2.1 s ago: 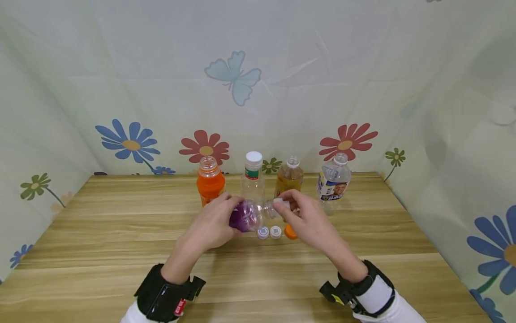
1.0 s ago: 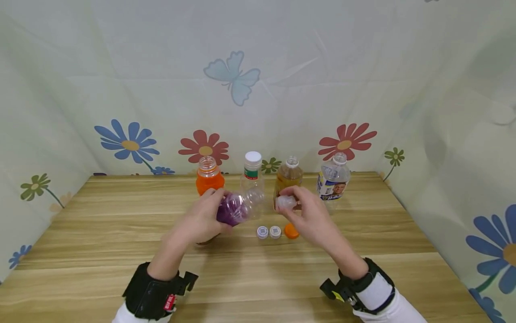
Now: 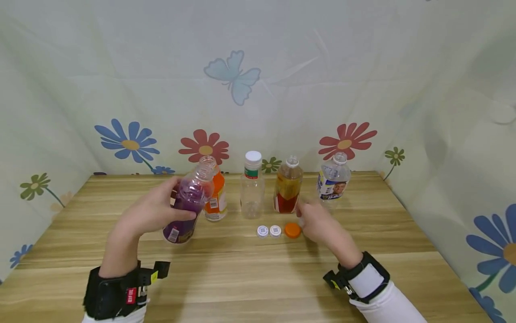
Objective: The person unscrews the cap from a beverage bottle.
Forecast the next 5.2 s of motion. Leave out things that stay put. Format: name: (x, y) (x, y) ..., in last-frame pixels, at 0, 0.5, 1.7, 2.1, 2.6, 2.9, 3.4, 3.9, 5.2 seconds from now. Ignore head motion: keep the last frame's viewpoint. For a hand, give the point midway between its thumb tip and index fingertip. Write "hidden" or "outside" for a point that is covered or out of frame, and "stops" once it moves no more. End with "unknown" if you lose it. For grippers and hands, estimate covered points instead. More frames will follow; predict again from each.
purple-labeled plastic bottle: (189, 201) (175, 196) (173, 187) stops
left hand: (200, 197) (183, 189) (177, 182) (179, 183) (162, 177) (165, 175) (196, 182) (224, 196) (232, 209)
right hand: (305, 217) (308, 223) (305, 222) (296, 217) (283, 207) (280, 202) (276, 190) (271, 184) (258, 183)

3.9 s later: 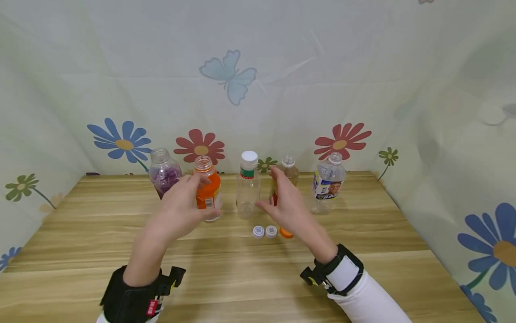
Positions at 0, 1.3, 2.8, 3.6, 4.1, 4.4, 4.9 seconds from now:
clear bottle with green neck label: (248, 189) (248, 191) (247, 202) (243, 207) (242, 210) (243, 213) (244, 216)
white bottle cap: (249, 156) (249, 159) (266, 173) (272, 185) (276, 191) (277, 200) hidden
left hand: (220, 196) (228, 209) (248, 203) (246, 207) (246, 211) (246, 213) (246, 215)
right hand: (267, 184) (254, 183) (257, 198) (270, 188) (277, 187) (280, 196) (283, 201)

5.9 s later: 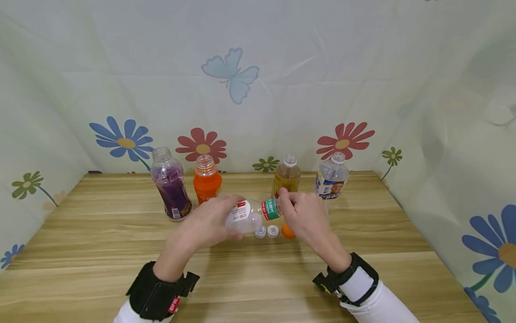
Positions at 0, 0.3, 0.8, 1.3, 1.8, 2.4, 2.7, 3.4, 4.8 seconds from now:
white bottle cap: hidden hidden hidden (282, 203) (280, 199) (281, 192) (280, 192) (280, 194) (279, 199)
right hand: (288, 202) (287, 202) (286, 201) (287, 200) (281, 198) (281, 187) (280, 189) (278, 193) (279, 198)

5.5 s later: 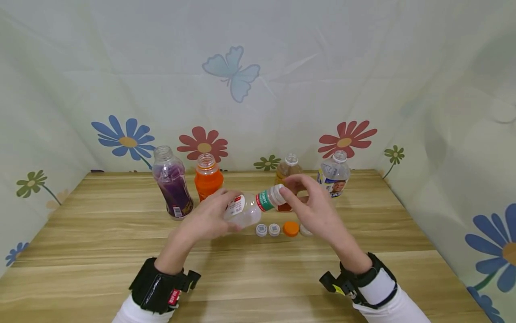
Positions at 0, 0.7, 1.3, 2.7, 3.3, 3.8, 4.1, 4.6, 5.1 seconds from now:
clear bottle with green neck label: (245, 209) (244, 211) (245, 211) (245, 212) (245, 213) (247, 213) (246, 212) (246, 206) (249, 199)
white bottle cap: (279, 194) (279, 194) (279, 192) (280, 197) (281, 197) (283, 199) (284, 198) (293, 190) (299, 196)
left hand: (247, 209) (248, 210) (248, 211) (248, 212) (248, 212) (249, 212) (249, 211) (249, 205) (251, 199)
right hand: (285, 188) (282, 192) (281, 193) (280, 197) (284, 190) (285, 195) (286, 195) (293, 190) (298, 196)

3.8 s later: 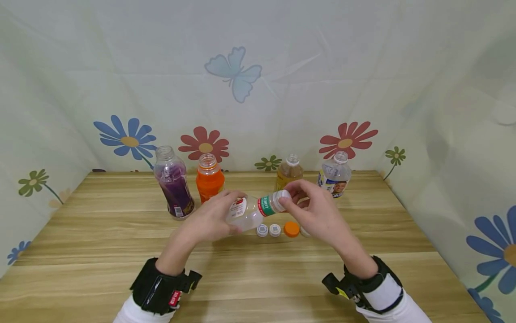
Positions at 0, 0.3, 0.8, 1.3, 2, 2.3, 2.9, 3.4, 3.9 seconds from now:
clear bottle with green neck label: (248, 214) (247, 212) (247, 206) (250, 199) (251, 195) (253, 194) (256, 189) (256, 187) (254, 186)
white bottle cap: (284, 199) (285, 198) (294, 191) (300, 197) (310, 210) (316, 213) (321, 221) (320, 226) (320, 229)
left hand: (250, 212) (250, 211) (249, 205) (252, 200) (255, 198) (255, 196) (259, 188) (258, 185) (256, 183)
right hand: (286, 196) (287, 195) (294, 190) (299, 197) (309, 209) (316, 212) (323, 219) (324, 223) (324, 226)

